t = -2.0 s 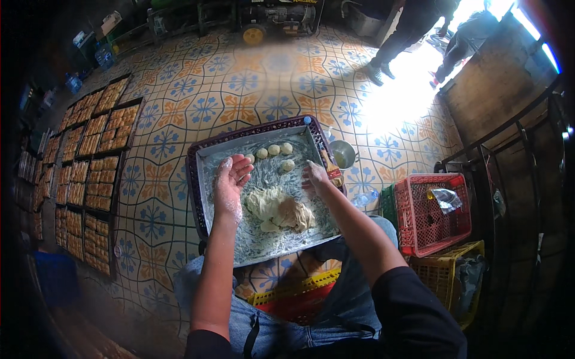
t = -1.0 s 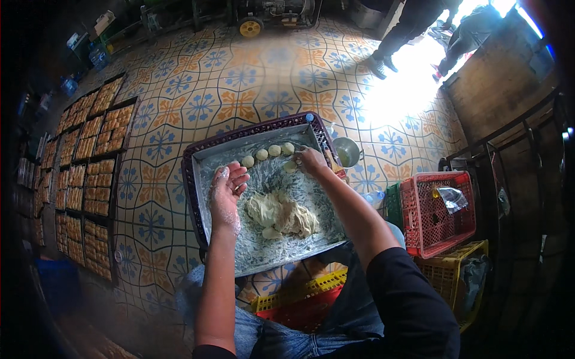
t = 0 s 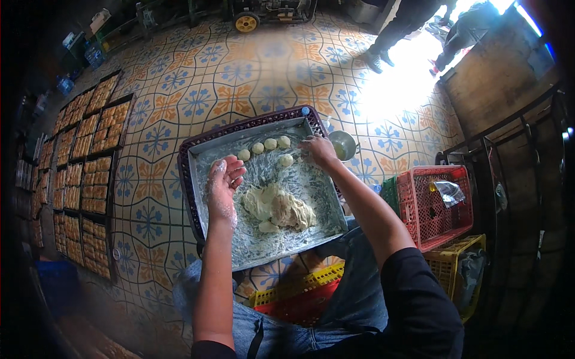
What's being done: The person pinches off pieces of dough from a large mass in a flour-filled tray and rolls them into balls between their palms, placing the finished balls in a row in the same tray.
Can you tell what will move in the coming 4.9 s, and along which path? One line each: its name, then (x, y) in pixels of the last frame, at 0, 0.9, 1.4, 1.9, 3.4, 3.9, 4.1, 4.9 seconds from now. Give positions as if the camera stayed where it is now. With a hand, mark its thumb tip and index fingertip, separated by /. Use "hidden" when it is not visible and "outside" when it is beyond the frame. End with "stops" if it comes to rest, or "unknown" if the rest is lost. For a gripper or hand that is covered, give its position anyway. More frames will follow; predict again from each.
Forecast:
round dough ball: (286, 160) (284, 166) (278, 234) (299, 230) (265, 227) (271, 222) (275, 222) (278, 224)
left hand: (220, 162)/(232, 159) (214, 161)/(226, 157) (256, 175)/(265, 182) (256, 188)/(259, 190) (256, 204)/(248, 207) (258, 199)/(252, 201) (261, 198)/(254, 200) (264, 197)/(254, 200)
right hand: (302, 155)/(298, 147) (288, 170)/(282, 161) (263, 202)/(261, 185) (267, 207)/(262, 199) (299, 175)/(303, 160) (294, 178)/(296, 161) stops

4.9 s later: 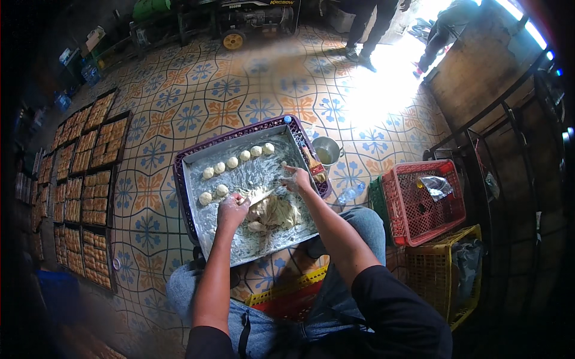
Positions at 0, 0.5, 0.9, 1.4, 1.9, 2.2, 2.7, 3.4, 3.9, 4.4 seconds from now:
round dough ball: (242, 199) (239, 200) (239, 197) (232, 198) (236, 200) (238, 201) (242, 203) (114, 211) (197, 196) (233, 203)
left hand: (247, 201)/(240, 204) (246, 202)/(241, 201) (248, 198)/(248, 191) (221, 185)/(235, 182) (242, 193)/(245, 200) (242, 198)/(243, 206) (239, 192)/(242, 194) (98, 208)/(88, 207) (189, 190)/(192, 175) (226, 192)/(233, 183)
right hand: (275, 183)/(281, 169) (271, 182)/(275, 173) (245, 183)/(236, 187) (228, 200)/(223, 180) (241, 205)/(240, 170) (242, 201)/(236, 172) (280, 163)/(283, 165) (245, 163)/(244, 152) (244, 187)/(244, 179) (243, 198)/(237, 188)

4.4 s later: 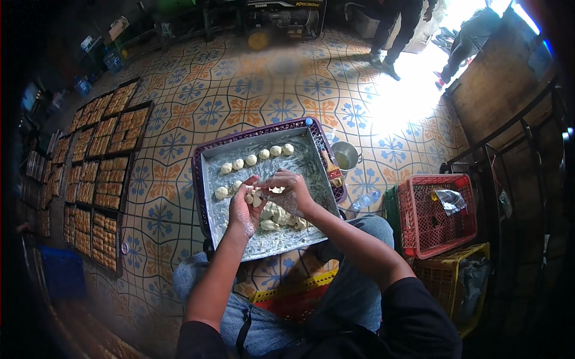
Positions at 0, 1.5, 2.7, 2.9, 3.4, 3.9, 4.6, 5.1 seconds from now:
left hand: (247, 186)/(254, 178) (250, 187)/(270, 179) unknown
right hand: (263, 193)/(259, 183) (244, 221)/(231, 202) (247, 223)/(234, 202) (249, 210)/(240, 190) (247, 214)/(235, 188) (251, 202)/(241, 183) (245, 210)/(235, 194) (249, 220)/(235, 207)

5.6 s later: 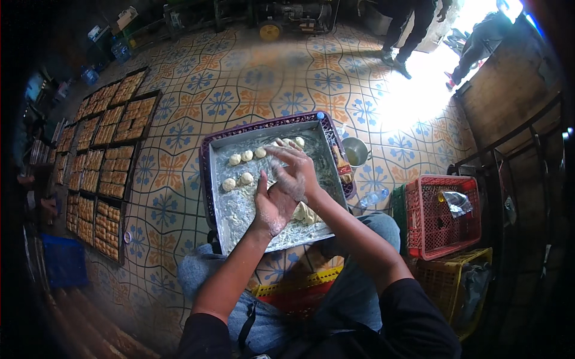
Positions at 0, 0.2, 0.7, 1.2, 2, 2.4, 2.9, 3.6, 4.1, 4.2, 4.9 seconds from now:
round dough ball: hidden (259, 196) hidden hidden hidden hidden hidden (270, 184) hidden hidden hidden
left hand: (260, 171)/(296, 163) (240, 161)/(281, 148) (262, 171)/(288, 164) (253, 168)/(289, 160) (273, 173)/(282, 156) (261, 170)/(280, 163) (270, 172)/(290, 161) (263, 166)/(279, 153) (306, 190)/(303, 159) (296, 180)/(289, 152) (263, 177)/(290, 171)
right hand: (272, 174)/(266, 156) (252, 220)/(243, 202) (265, 189)/(257, 170) (259, 198)/(249, 174) (263, 190)/(255, 176) (262, 188)/(252, 171) (256, 204)/(246, 180) (302, 155)/(288, 134) (297, 165)/(269, 162) (289, 174)/(272, 166) (264, 209)/(250, 193)

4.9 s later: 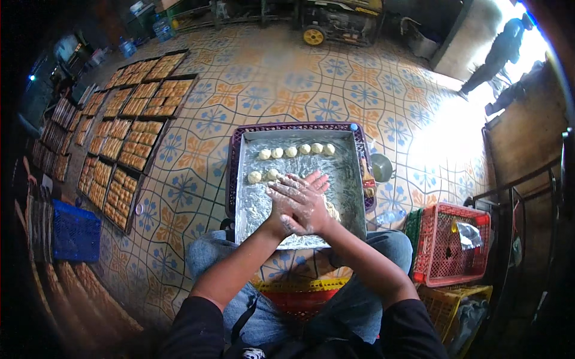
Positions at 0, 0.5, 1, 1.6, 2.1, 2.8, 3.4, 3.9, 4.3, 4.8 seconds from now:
round dough ball: hidden hidden hidden hidden hidden hidden (304, 179) (297, 172) (293, 169) (290, 166)
left hand: (291, 175)/(319, 173) (288, 174)/(313, 178) (293, 172)/(320, 166) (283, 169)/(310, 156) (283, 168)/(313, 164) (286, 170)/(316, 166) (299, 170)/(312, 160) (329, 195)/(339, 178) (255, 141)/(261, 126) (211, 131)/(217, 124)
right hand: (287, 206)/(277, 188) (293, 187)/(291, 166) (287, 199)/(286, 176) (289, 208)/(279, 186) (295, 189)/(292, 164) (291, 194)/(284, 177) (336, 159)/(315, 158) (329, 170)/(301, 168) (305, 193)/(305, 189) (291, 175)/(291, 160)

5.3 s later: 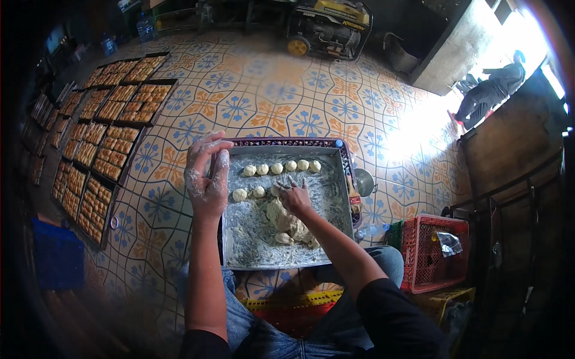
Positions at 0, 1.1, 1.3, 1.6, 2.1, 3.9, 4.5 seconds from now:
left hand: (224, 154)/(228, 147) (284, 220)/(279, 202) (281, 221)/(277, 203) (280, 220)/(275, 202) (278, 219)/(272, 201) (280, 207)/(296, 193) (281, 218)/(290, 193)
right hand: (280, 197)/(276, 183) (280, 246)/(275, 239) (279, 247)/(276, 240) (280, 247)/(276, 243) (291, 244)/(291, 243) (286, 221)/(290, 186) (285, 236)/(281, 201)

